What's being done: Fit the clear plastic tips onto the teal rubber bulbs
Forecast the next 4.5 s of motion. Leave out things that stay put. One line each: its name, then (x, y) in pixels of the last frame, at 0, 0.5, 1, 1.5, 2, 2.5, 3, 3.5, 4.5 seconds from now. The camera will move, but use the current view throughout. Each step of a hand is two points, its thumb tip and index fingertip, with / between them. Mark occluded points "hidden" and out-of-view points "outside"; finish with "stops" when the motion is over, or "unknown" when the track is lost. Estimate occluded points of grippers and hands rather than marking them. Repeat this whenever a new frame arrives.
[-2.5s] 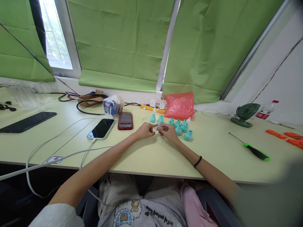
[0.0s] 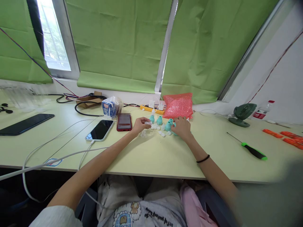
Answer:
teal rubber bulb: (176, 132) (175, 128) (153, 136) (152, 136) (151, 136) (150, 130) (148, 127) (150, 128) (149, 126)
clear plastic tip: (148, 124) (146, 122) (152, 123) (156, 124) (159, 127) stops
left hand: (153, 126)/(150, 122) (153, 119)/(152, 123) (153, 118)/(156, 122) (160, 124)/(161, 127) (157, 136)/(158, 130) (156, 131)/(155, 130) (153, 134)/(152, 131) (154, 135)/(153, 131) (156, 129)/(154, 126)
right hand: (173, 125)/(172, 122) (174, 126)/(173, 123) (155, 132)/(155, 128) (157, 127)/(158, 121) (157, 127)/(160, 126) (158, 129)/(157, 125) (156, 132)/(154, 128) (156, 131)/(154, 130) (161, 130)/(161, 128)

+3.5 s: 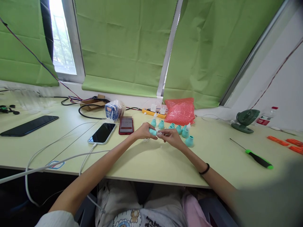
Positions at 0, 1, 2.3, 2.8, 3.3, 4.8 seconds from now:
teal rubber bulb: (153, 132) (151, 130) (150, 131) (150, 131) (150, 132) (178, 121)
clear plastic tip: (160, 134) (159, 132) (159, 133) (158, 134) (159, 134) (186, 117)
left hand: (157, 139)/(156, 135) (158, 134)/(156, 131) (157, 135)/(157, 130) (156, 135)/(157, 132) (157, 135)/(158, 132) (161, 136)/(164, 130)
right hand: (159, 135)/(157, 134) (163, 135)/(164, 132) (162, 137)/(161, 132) (161, 137)/(160, 133) (162, 137)/(161, 134) (190, 114)/(189, 112)

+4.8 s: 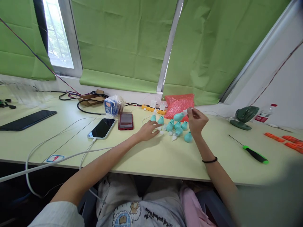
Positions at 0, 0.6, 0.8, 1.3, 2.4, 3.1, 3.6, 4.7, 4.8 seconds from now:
teal rubber bulb: (178, 117) (190, 131) stops
clear plastic tip: (186, 112) (193, 124) stops
teal rubber bulb with clear tip: (178, 132) (178, 132) (178, 132) (173, 138) (177, 131) stops
clear plastic tip: hidden hidden hidden hidden hidden hidden (163, 130) (157, 132) (157, 132)
left hand: (160, 132)/(163, 125) (162, 141)/(162, 141) (162, 143)/(161, 142) (161, 141)/(163, 139) (154, 131)/(153, 129) (154, 126)/(153, 126) (156, 126)/(156, 126) (155, 132)/(158, 130) (155, 132)/(158, 130)
right hand: (190, 110)/(189, 108) (193, 119)/(195, 119) (189, 116)/(189, 112) (177, 139)/(172, 140) (179, 119)/(178, 117) (168, 135)/(168, 135) (162, 132)/(160, 130) (159, 132)/(158, 130) (159, 132)/(158, 130)

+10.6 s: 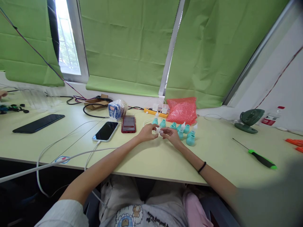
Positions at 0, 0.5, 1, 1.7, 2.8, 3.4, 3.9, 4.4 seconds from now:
teal rubber bulb: (171, 129) (171, 129) (171, 129) hidden hidden (163, 126) (157, 136) (159, 133)
clear plastic tip: (160, 131) (160, 132) (155, 128) (151, 127) (153, 126) (151, 126) (154, 127) (155, 128)
left hand: (158, 134)/(160, 128) (159, 133)/(159, 133) (156, 128)/(154, 128) (153, 126)/(152, 126) (153, 125)/(151, 126) (154, 121)/(154, 123) (154, 121)/(155, 125) (157, 123)/(157, 126)
right hand: (161, 134)/(160, 130) (160, 135)/(160, 131) (164, 132)/(163, 128) (163, 135)/(160, 129) (169, 131)/(164, 126) (166, 129)/(164, 126) (160, 133)/(160, 130) (157, 136)/(158, 133)

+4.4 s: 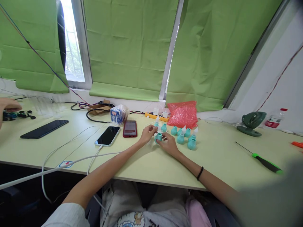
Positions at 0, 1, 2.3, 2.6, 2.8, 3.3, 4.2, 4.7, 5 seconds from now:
teal rubber bulb: (159, 137) (163, 140) (163, 143) (163, 144) (164, 144) (163, 144) (166, 139) stops
clear plastic tip: (156, 132) (158, 137) hidden hidden hidden hidden (160, 131) stops
left hand: (158, 127)/(157, 130) (159, 132)/(157, 131) (160, 139)/(160, 136) unknown
right hand: (158, 141)/(159, 137) (161, 141)/(161, 138) (161, 150)/(160, 146) (161, 151)/(161, 146) (162, 151)/(162, 147) (162, 151)/(162, 148) (163, 134)/(161, 135) stops

